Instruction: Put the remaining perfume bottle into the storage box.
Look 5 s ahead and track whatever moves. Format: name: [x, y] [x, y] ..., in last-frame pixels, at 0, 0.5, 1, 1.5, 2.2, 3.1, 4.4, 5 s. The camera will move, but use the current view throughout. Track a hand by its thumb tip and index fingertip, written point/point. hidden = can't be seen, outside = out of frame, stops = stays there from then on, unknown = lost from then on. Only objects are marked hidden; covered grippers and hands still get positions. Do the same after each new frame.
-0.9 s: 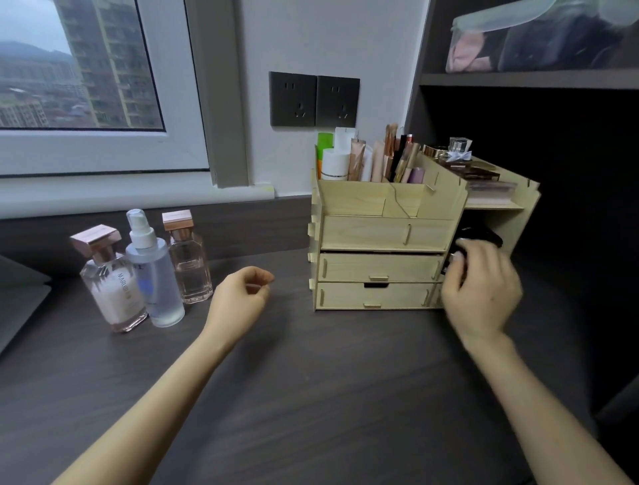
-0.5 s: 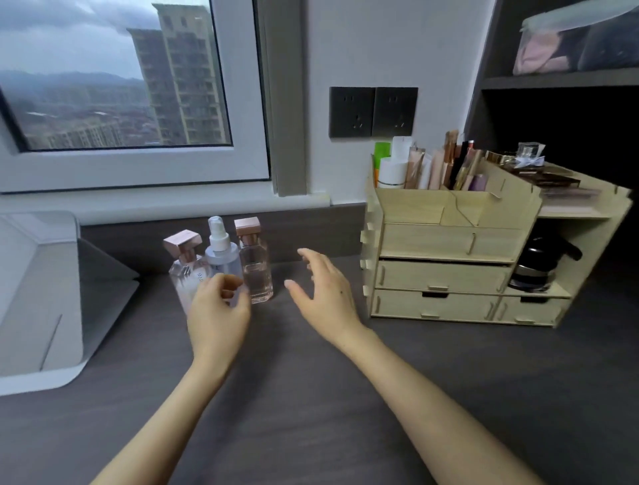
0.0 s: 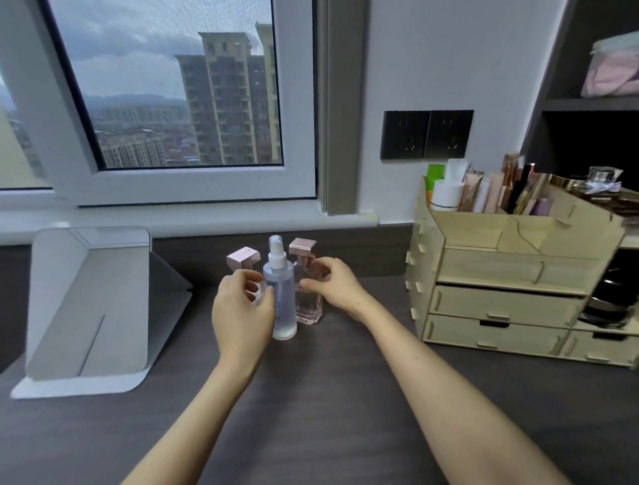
clear pink perfume bottle: [307, 283] [390, 246] [474, 200] [453, 208] [451, 208] [448, 193] stops
milky perfume bottle with pink cap: [249, 284] [249, 284] [249, 284] [249, 284] [249, 284] [248, 296] [483, 189] [463, 206]
left hand: [268, 287]/[263, 282] [310, 276]/[306, 267] [370, 257]/[374, 253] [384, 263]/[391, 262] [370, 267]/[378, 267] [255, 307]/[242, 298] [358, 213]/[365, 192] [335, 223]/[339, 204]
right hand: [297, 285]/[308, 266] [389, 241]/[399, 240] [473, 190]/[478, 179] [460, 204]/[454, 185] [460, 209]/[477, 170] [287, 301]/[303, 274] [462, 182]/[506, 168] [434, 205]/[483, 186]

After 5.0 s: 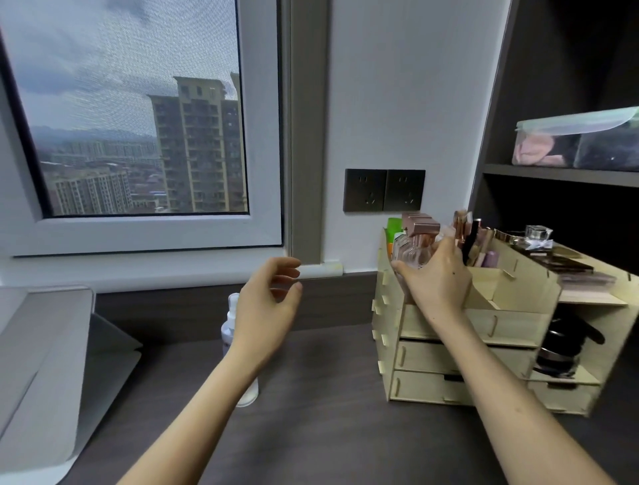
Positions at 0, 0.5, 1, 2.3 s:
frosted blue spray bottle: [235, 350] [235, 350] [246, 355] [448, 263]
left hand: [297, 281]/[300, 262] [223, 349]/[203, 326] [268, 368]/[242, 341] [400, 324]/[389, 283]
right hand: [394, 258]/[437, 241] [389, 273]/[416, 259] [282, 356]/[300, 323] [439, 245]/[449, 228]

